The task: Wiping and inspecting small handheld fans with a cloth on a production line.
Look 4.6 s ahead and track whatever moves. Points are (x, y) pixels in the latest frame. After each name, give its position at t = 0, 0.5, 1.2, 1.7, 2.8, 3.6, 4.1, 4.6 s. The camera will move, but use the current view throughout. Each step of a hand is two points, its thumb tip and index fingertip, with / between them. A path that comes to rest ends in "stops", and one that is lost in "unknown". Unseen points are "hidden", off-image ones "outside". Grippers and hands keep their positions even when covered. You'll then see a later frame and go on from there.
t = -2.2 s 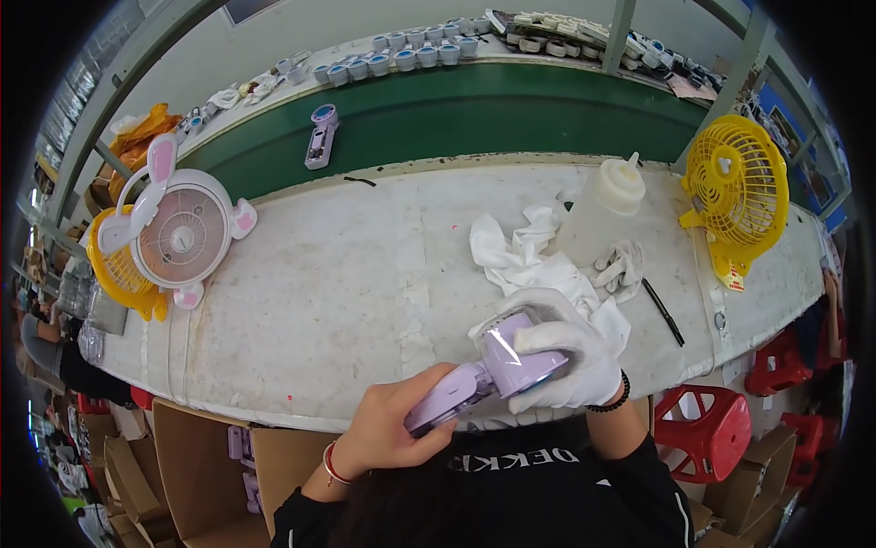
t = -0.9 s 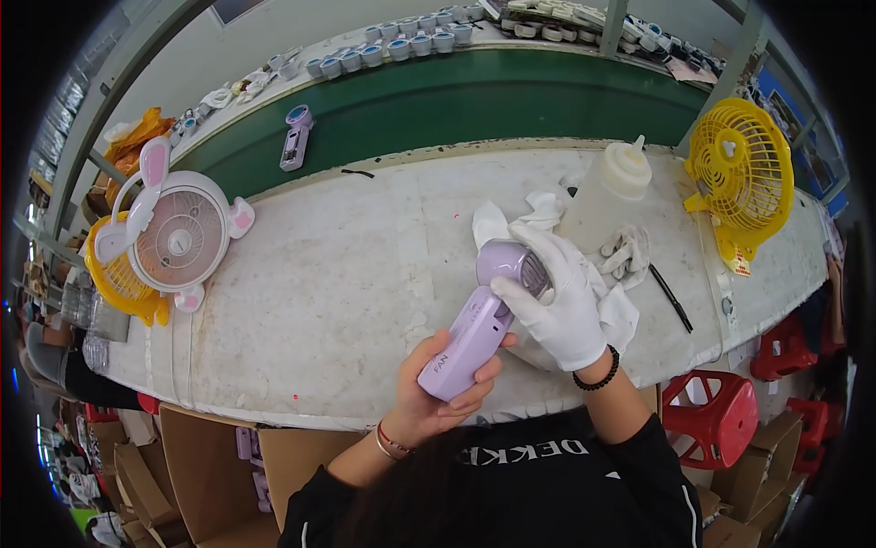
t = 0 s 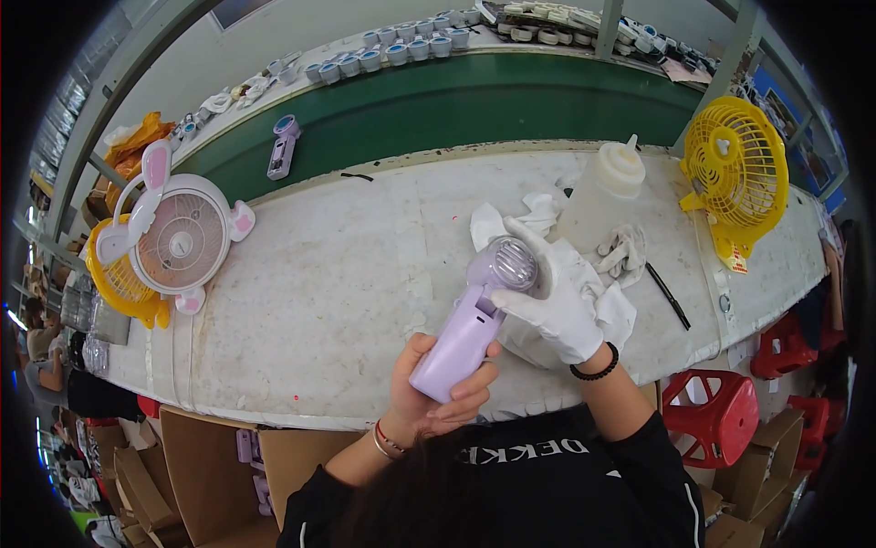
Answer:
lilac handheld fan: (474, 315) (469, 316) (464, 320) (411, 305) (476, 297) (591, 346) (395, 170) (276, 133)
left hand: (425, 330)/(497, 349) (433, 324)/(490, 338) (416, 328)/(459, 319) (425, 335)/(400, 292) (456, 397)/(447, 338) (417, 361)/(428, 343) (363, 199)/(387, 201) (411, 187)/(404, 177)
right hand: (489, 299)/(508, 225) (489, 319)/(485, 263) (457, 385)/(436, 338) (497, 336)/(498, 284) (489, 334)/(499, 267) (493, 302)/(488, 252) (498, 290)/(491, 251) (512, 288)/(502, 261)

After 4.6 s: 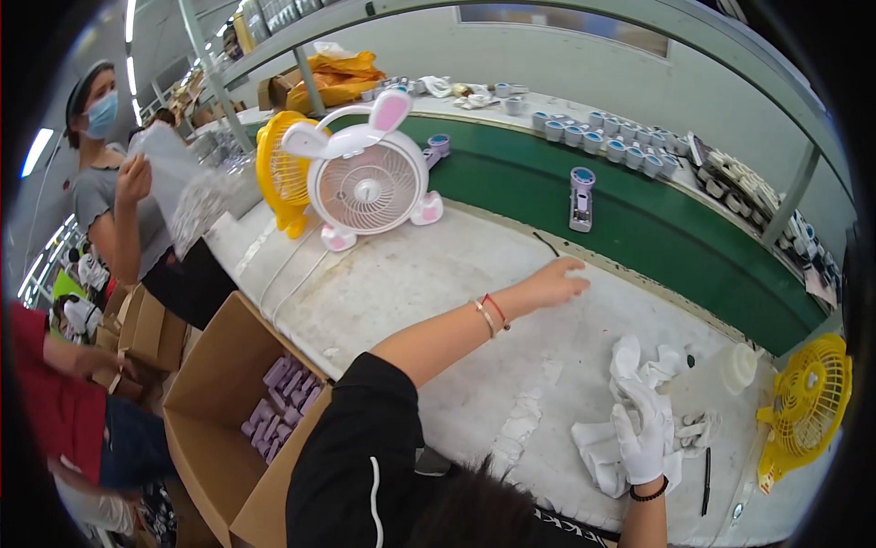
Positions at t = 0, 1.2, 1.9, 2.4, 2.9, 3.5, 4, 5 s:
left hand: (585, 281)/(580, 267) (522, 303)/(538, 299) (535, 290)/(538, 290) (531, 296)/(532, 287) (515, 320)/(525, 312) (511, 313)/(518, 308) stops
right hand: (616, 409)/(623, 385) (611, 395)/(611, 382) (618, 397)/(616, 386) (618, 398)/(617, 385) (595, 393)/(594, 382) stops

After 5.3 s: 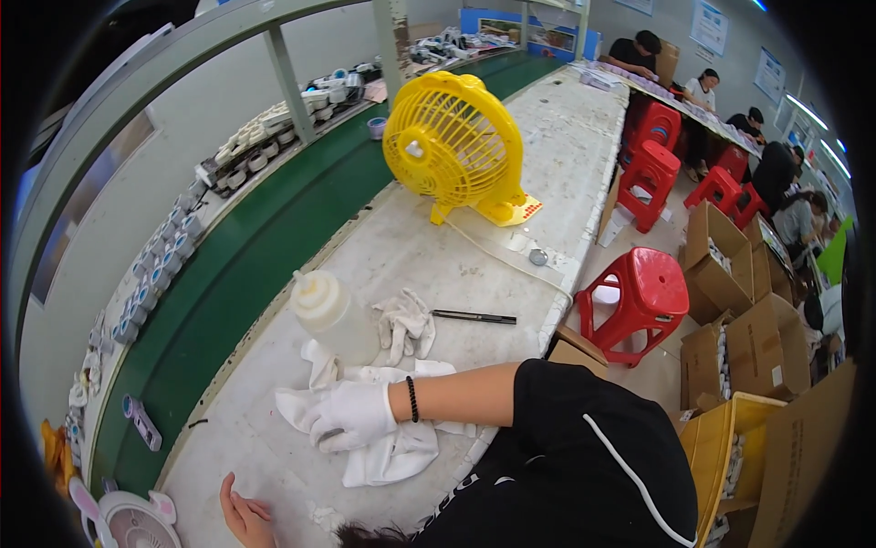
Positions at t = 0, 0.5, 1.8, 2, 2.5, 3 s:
left hand: (237, 492)/(233, 475) (253, 499)/(232, 480) outside outside outside outside
right hand: (330, 450)/(325, 442) (334, 447)/(326, 441) (340, 421)/(328, 421) stops

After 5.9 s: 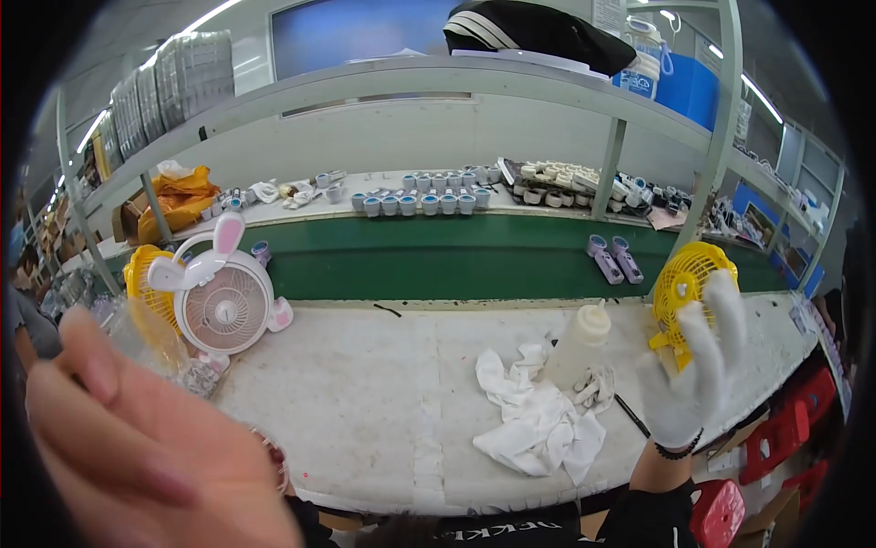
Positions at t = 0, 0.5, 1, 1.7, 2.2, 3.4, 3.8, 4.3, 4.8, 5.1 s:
right hand: (652, 351)/(683, 311) (574, 348)/(578, 317) (524, 374)/(523, 347) (495, 406)/(488, 386) stops

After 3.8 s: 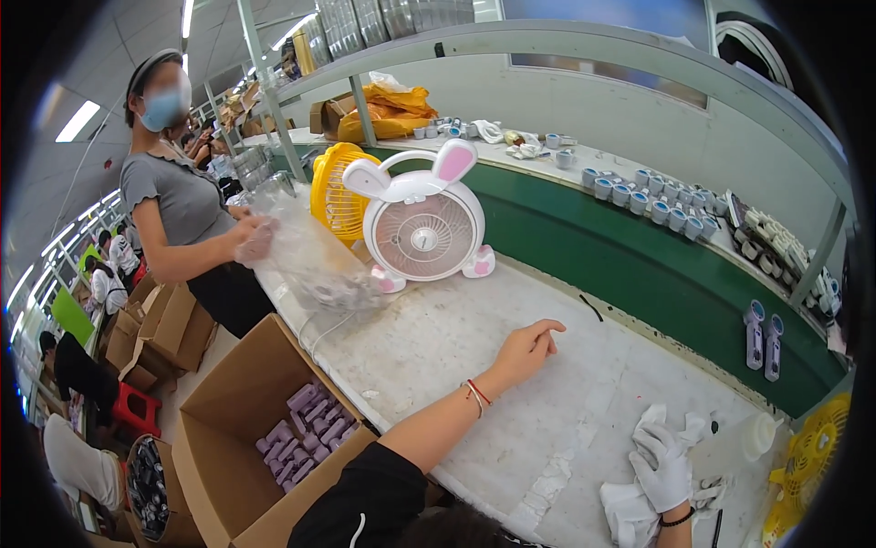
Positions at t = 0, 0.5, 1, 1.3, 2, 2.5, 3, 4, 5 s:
lilac handheld fan: (754, 334) (754, 334) (754, 334) (754, 334) (754, 334) (754, 334) (754, 334) (657, 395) (555, 504)
left hand: (546, 333)/(561, 327) (543, 335)/(559, 327) (544, 338)/(554, 344) (545, 341)/(553, 350) (535, 340)/(540, 353) (529, 339)/(535, 352) (586, 360)/(588, 367) (626, 412)/(635, 394) (526, 520)/(535, 501)
right hand: (634, 460)/(639, 439) (633, 461)/(639, 440) (634, 460)/(639, 440) (633, 462)/(639, 441) (630, 461)/(637, 439) (626, 461)/(632, 439) (628, 453)/(631, 435) (661, 443)/(666, 418) (643, 470)/(650, 456)

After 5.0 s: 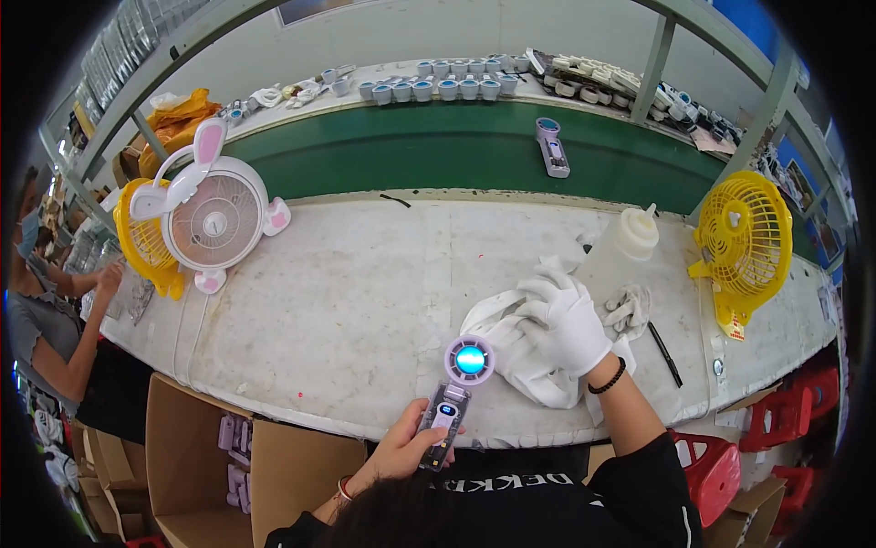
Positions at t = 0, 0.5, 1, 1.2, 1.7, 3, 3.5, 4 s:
lilac handheld fan: (453, 397) (456, 388) (448, 394) (452, 391) (455, 392) (461, 370) (452, 364) (449, 362)
white wiping cloth: (531, 345) (535, 345) (539, 345) (544, 341) (544, 344) (553, 334) stops
left hand: (441, 427)/(442, 404) (448, 428)/(446, 407) (454, 434)/(447, 407) (454, 432)/(447, 406) (456, 434)/(452, 407) (465, 423)/(449, 364) (462, 414)/(446, 365) (463, 416)/(448, 370)
right hand: (528, 323)/(525, 305) (486, 341)/(482, 328) (481, 348)/(484, 342) (492, 333)/(489, 330) (499, 326)/(493, 313) (449, 371)/(489, 297) (455, 377)/(477, 292) (455, 376)/(476, 294)

